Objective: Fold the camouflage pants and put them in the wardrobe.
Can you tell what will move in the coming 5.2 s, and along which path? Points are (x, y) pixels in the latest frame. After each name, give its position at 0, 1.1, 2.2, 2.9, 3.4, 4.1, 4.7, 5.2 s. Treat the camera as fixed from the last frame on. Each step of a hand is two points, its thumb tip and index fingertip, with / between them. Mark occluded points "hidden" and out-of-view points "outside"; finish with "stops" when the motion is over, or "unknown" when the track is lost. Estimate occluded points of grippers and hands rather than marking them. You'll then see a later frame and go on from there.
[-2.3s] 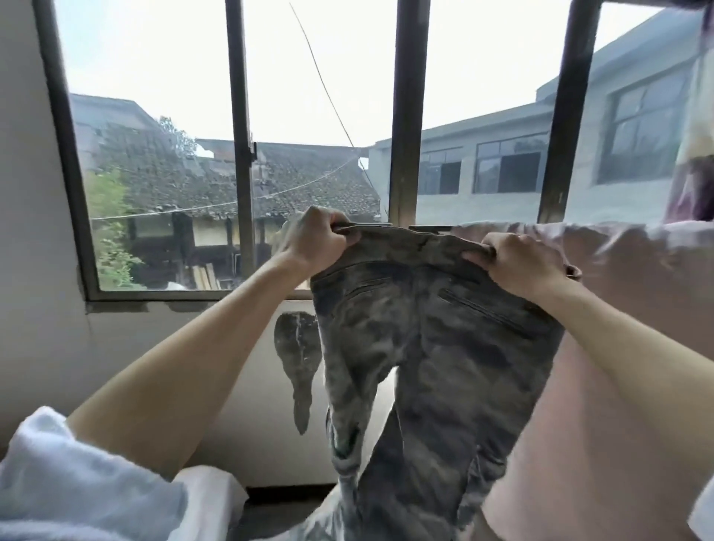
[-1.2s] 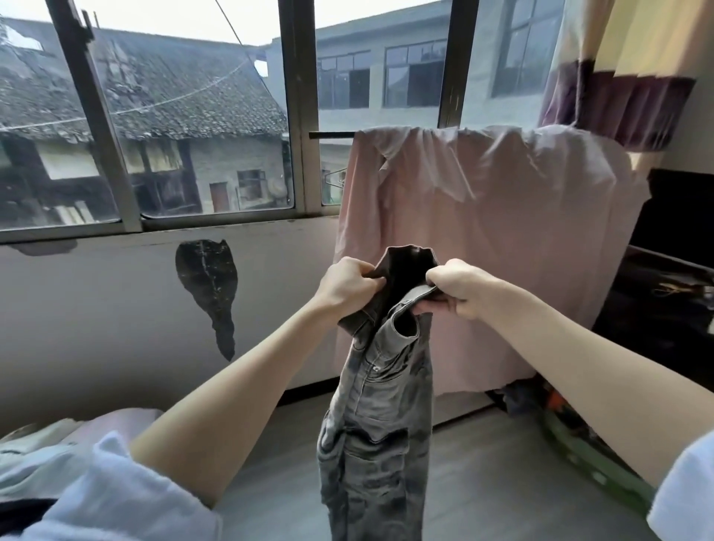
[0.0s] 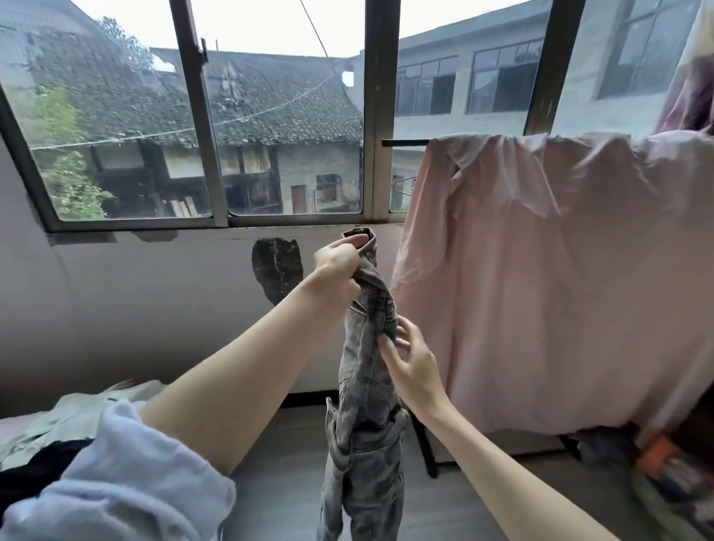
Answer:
camouflage pants: (368, 396) (280, 402) outside outside outside outside outside outside
left hand: (351, 274)/(370, 242) (258, 276)/(264, 242) outside unknown
right hand: (372, 339)/(387, 312) (262, 386)/(296, 323) outside outside outside outside outside outside

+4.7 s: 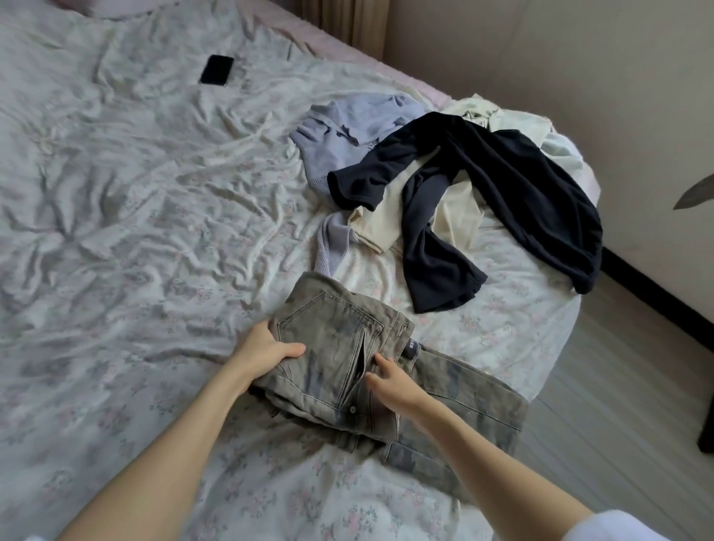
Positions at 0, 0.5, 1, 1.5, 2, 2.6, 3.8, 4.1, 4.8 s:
camouflage pants: (363, 374) (332, 322) (416, 384) (431, 399) (448, 390) (369, 355) (440, 373) (440, 335) hidden
left hand: (308, 348)/(295, 329) (261, 258)/(248, 240) (422, 366)/(404, 319) (379, 367)/(355, 339) (418, 367)/(406, 354) (347, 302)/(325, 291) (414, 347)/(426, 306) (412, 283)/(456, 243) unknown
right hand: (365, 373)/(374, 350) (368, 305)/(365, 293) (432, 295)/(402, 315) (486, 416)/(504, 406) (471, 388)/(480, 370) (416, 316)/(392, 316) (460, 357)/(465, 268) (476, 329)/(466, 260) unknown

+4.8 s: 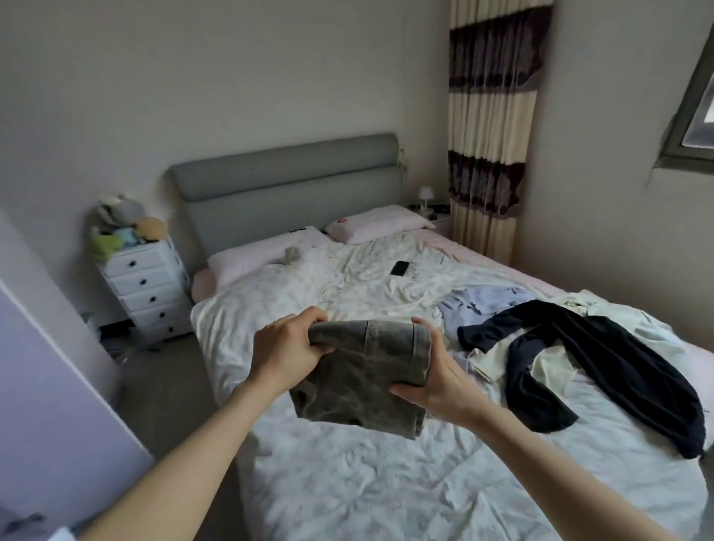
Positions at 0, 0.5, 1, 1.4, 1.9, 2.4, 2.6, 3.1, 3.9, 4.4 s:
camouflage pants: (363, 376) (199, 346) (88, 346) outside outside outside outside outside hidden hidden
left hand: (336, 339)/(326, 324) (126, 348)/(78, 280) (17, 326)/outside outside outside outside outside unknown
right hand: (392, 386)/(411, 323) (242, 297)/(240, 273) (135, 289)/(142, 270) (30, 273)/(47, 250) outside outside outside outside unknown

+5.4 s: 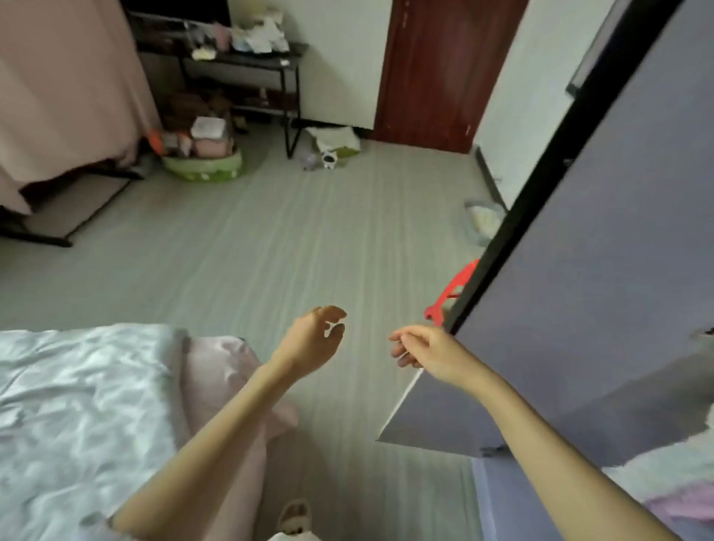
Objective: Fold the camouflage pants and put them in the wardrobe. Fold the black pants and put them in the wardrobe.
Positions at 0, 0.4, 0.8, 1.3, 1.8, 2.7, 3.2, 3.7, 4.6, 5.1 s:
left hand: (337, 326)/(343, 316) (165, 269)/(168, 263) (87, 208)/(84, 207) outside outside outside outside outside outside outside
right hand: (404, 335)/(389, 341) (228, 261)/(219, 269) (151, 183)/(144, 193) outside outside outside outside outside outside outside

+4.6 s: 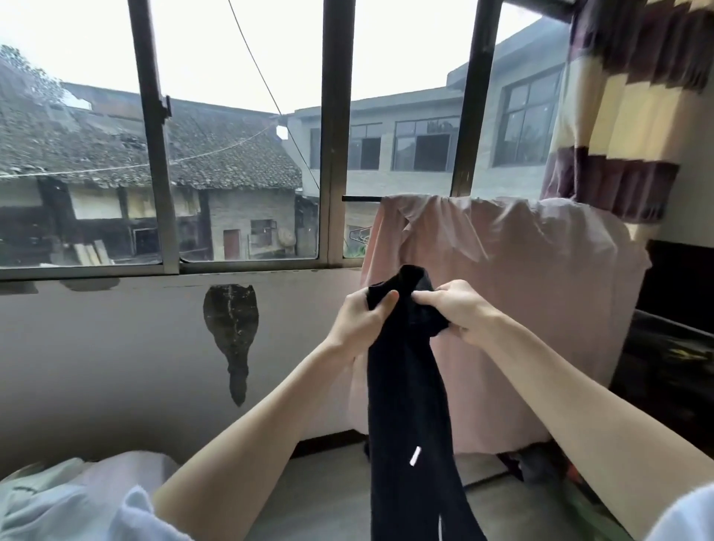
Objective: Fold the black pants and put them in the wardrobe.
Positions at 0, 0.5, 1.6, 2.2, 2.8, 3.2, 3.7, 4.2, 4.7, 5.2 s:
black drawstring pants: (411, 418) (402, 412) (266, 480) outside outside outside outside outside outside outside
left hand: (393, 292)/(400, 290) (396, 317)/(389, 293) (250, 354)/(225, 310) outside unknown
right hand: (411, 298)/(413, 308) (419, 288)/(408, 300) (267, 286)/(262, 289) outside unknown

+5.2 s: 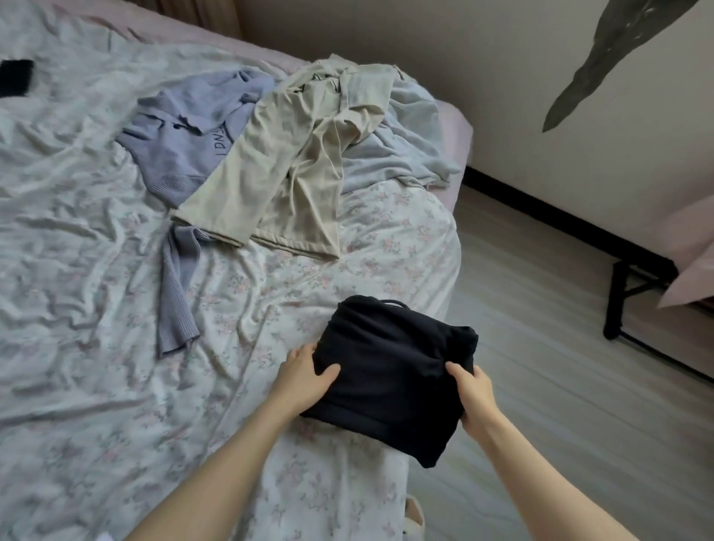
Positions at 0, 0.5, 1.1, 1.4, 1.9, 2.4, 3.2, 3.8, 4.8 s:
black drawstring pants: (390, 377) (398, 371) (289, 362) (277, 375) (358, 386) (362, 391) (360, 382) (366, 383) (372, 339)
left hand: (339, 363)/(318, 343) (381, 368)/(375, 338) (205, 309)/(186, 286) (217, 322)/(199, 284) (341, 387)/(335, 354) (322, 400)/(305, 356) (287, 447)/(279, 439) (325, 421)/(315, 422) (307, 337)/(381, 274)
right hand: (445, 365)/(441, 361) (426, 354)/(433, 333) (324, 319)/(319, 287) (309, 322)/(305, 313) (399, 355)/(410, 340) (370, 340)/(373, 331) (369, 324)/(374, 295) (384, 341)/(404, 307) (414, 364)/(395, 219)

